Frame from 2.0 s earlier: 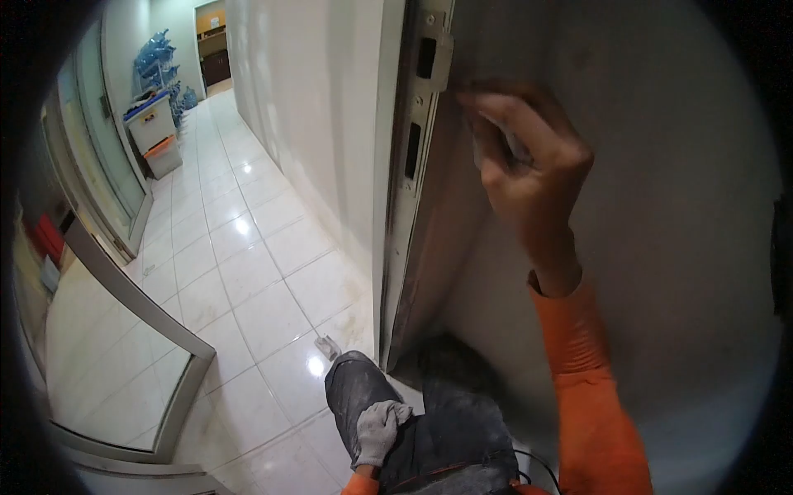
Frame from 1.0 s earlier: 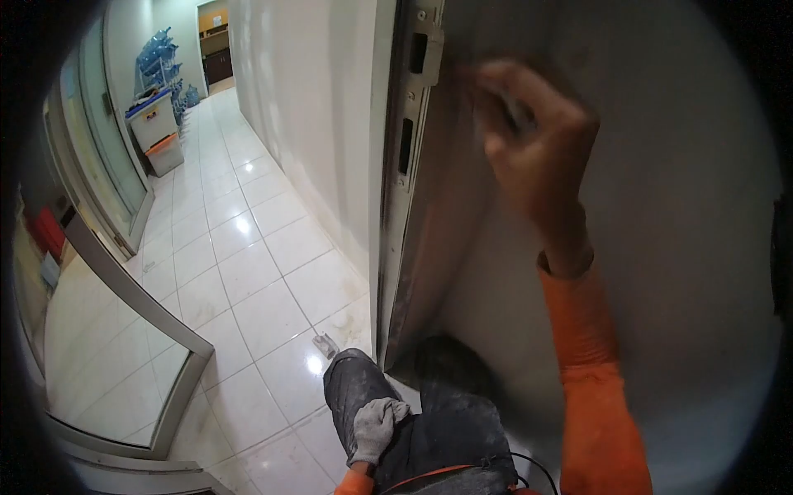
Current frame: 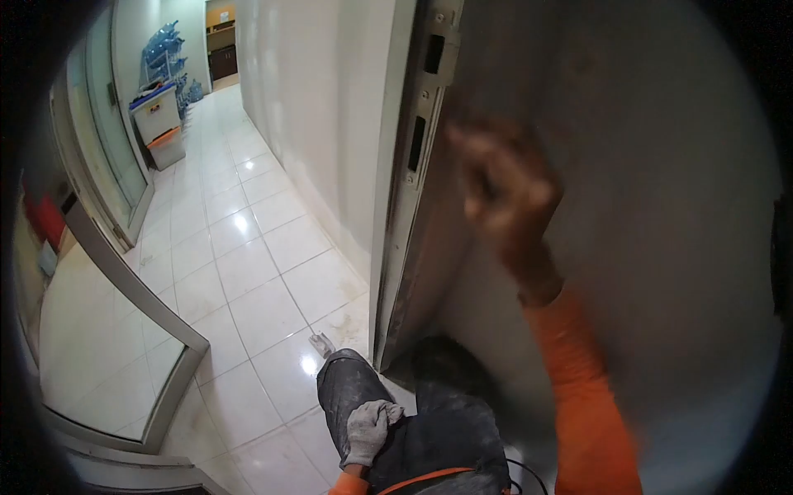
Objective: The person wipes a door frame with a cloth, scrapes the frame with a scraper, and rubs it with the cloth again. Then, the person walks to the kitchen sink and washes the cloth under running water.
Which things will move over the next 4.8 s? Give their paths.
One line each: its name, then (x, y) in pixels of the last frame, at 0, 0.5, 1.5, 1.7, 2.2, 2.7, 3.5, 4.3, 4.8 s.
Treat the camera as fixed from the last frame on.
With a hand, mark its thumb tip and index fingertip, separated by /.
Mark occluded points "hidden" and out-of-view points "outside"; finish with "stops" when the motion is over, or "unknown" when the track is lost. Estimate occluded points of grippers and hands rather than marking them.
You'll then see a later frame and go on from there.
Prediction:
white cloth: (473, 167) (473, 143) (425, 224) (430, 181) (433, 186) (433, 183) (433, 197) (445, 238) (458, 201)
right hand: (474, 150)/(459, 129) (470, 118)/(460, 98) (434, 236)/(422, 219) (436, 214)/(428, 192) (439, 208)/(431, 187) (442, 203)/(434, 183) (449, 208)/(433, 200) (452, 230)/(442, 218) (461, 204)/(454, 186)

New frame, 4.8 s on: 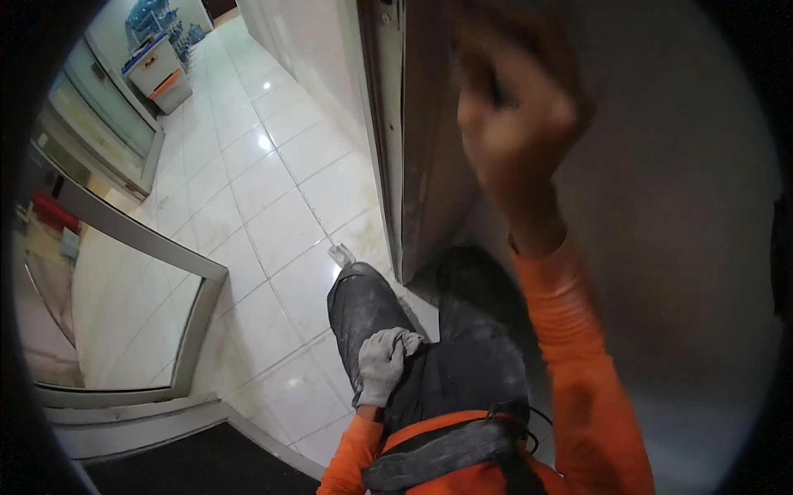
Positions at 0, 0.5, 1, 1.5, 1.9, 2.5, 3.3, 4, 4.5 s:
white cloth: (468, 59) outside (406, 249) (454, 268) (447, 262) (455, 47) (451, 32) (439, 82) (465, 69)
right hand: (475, 67)/(458, 34) outside (420, 263)/(405, 249) (474, 254)/(464, 245) (454, 264)/(455, 246) (453, 59)/(479, 50) (453, 33)/(467, 36) (441, 68)/(467, 75) (470, 71)/(493, 65)

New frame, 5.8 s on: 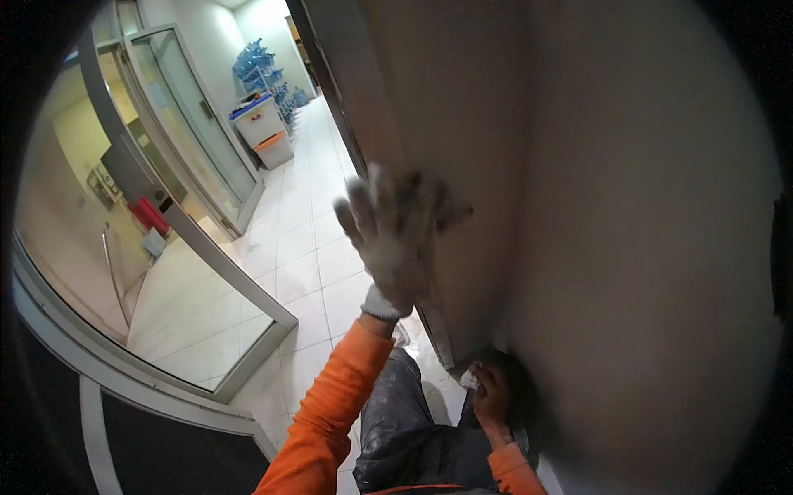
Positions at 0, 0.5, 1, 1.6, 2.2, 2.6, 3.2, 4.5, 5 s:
white cloth: (472, 377) (468, 382) (465, 387) (431, 410) (542, 491) outside outside (293, 84) (327, 88)
metal scraper: (444, 208) (441, 238) (438, 263) outside hidden hidden hidden hidden (247, 153)

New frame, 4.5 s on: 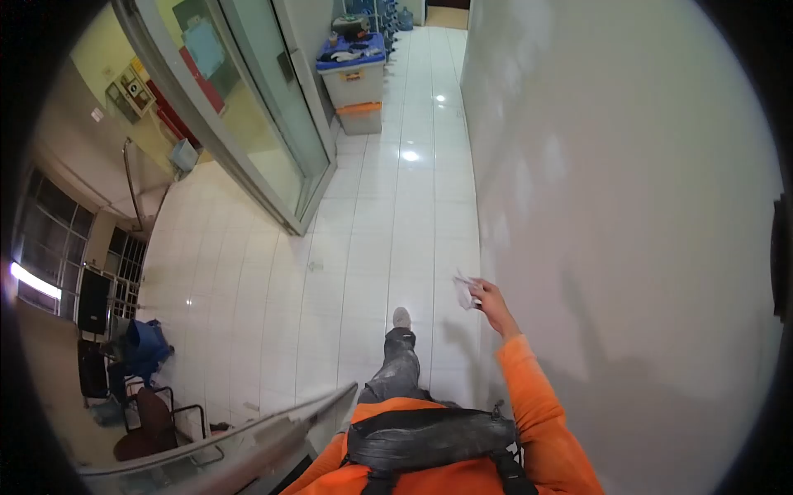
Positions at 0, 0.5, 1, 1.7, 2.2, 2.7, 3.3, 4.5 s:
white cloth: (467, 291) (489, 214) (499, 172) (479, 90) (468, 58) (460, 34) hidden hidden
metal scraper: hidden (351, 252) (392, 153) (391, 84) (410, 55) (413, 34) (416, 18) outside
left hand: (350, 421)/(355, 421) (348, 224)/(350, 230) (393, 156)/(388, 159) (394, 80)/(392, 84) (405, 54)/(405, 59) (410, 37)/(409, 39) (415, 16)/(414, 17) outside
right hand: (471, 288)/(467, 282) (499, 306)/(503, 317) (496, 165)/(502, 168) (470, 97)/(474, 103) (465, 55)/(467, 59) (458, 32)/(460, 34) (468, 36)/(469, 39) (470, 17)/(472, 19)

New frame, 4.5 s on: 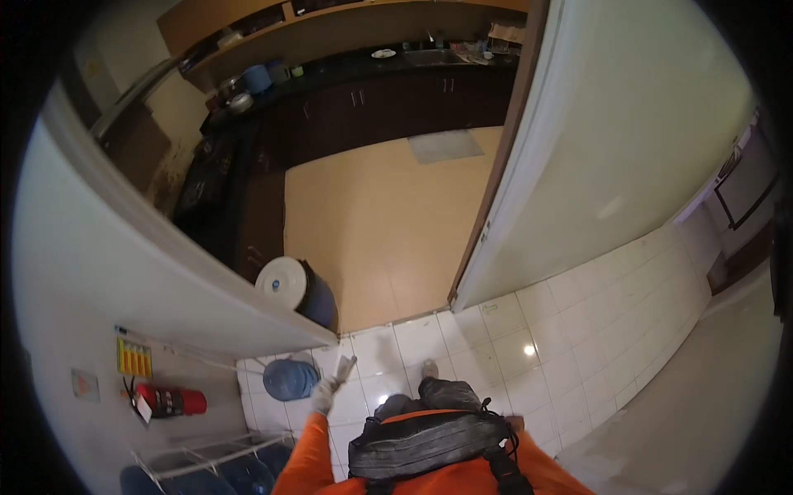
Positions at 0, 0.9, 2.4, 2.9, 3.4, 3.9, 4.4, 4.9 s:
white cloth: hidden (457, 224) (418, 54) (416, 62) (439, 63) stops
metal scraper: (343, 370) (318, 192) (369, 83) (390, 85) (413, 88) (434, 97) stops
left hand: (330, 378)/(337, 386) (317, 188)/(319, 192) (370, 84)/(373, 87) (415, 93)/(418, 99) (419, 84)/(421, 90) (428, 93)/(430, 100) (428, 95)/(430, 100) unknown
right hand: (490, 419)/(496, 424) (456, 216)/(455, 220) (418, 52)/(423, 51) (416, 59)/(416, 61) (440, 60)/(437, 60) (436, 58)/(435, 57) stops

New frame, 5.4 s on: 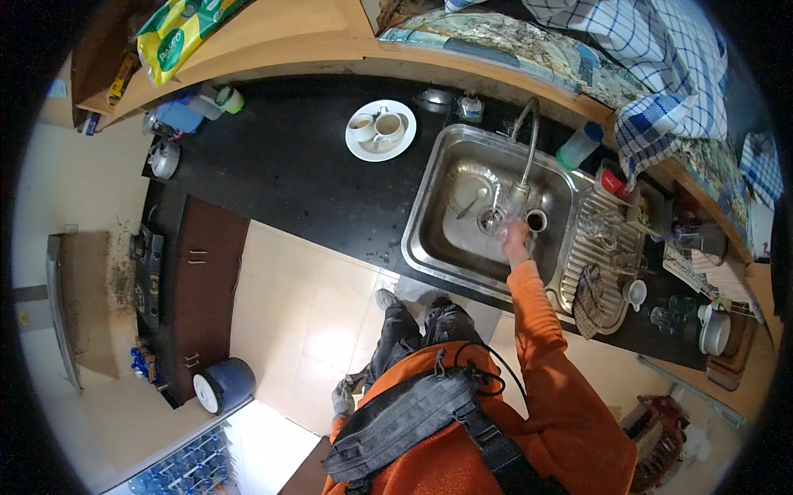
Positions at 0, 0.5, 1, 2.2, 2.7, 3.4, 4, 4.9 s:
white cloth: (508, 228) (513, 224) (506, 219) (505, 220) (514, 141) (527, 152) (540, 215) (260, 426)
metal scraper: (356, 381) (360, 370) (363, 367) (359, 363) (357, 374) (347, 391) (343, 412) (322, 446)
left hand: (345, 379)/(352, 376) (347, 377)/(355, 374) (350, 375)/(356, 373) (349, 367)/(355, 364) (345, 386)/(351, 383) (331, 398)/(336, 394) (333, 415)/(340, 411) (318, 448)/(321, 443)
right hand: (515, 212)/(507, 214) (514, 214)/(509, 211) (512, 208)/(508, 213) (511, 208)/(508, 213) (512, 151)/(511, 132) (521, 136)/(516, 134) (535, 212)/(540, 207) (295, 293)/(301, 287)

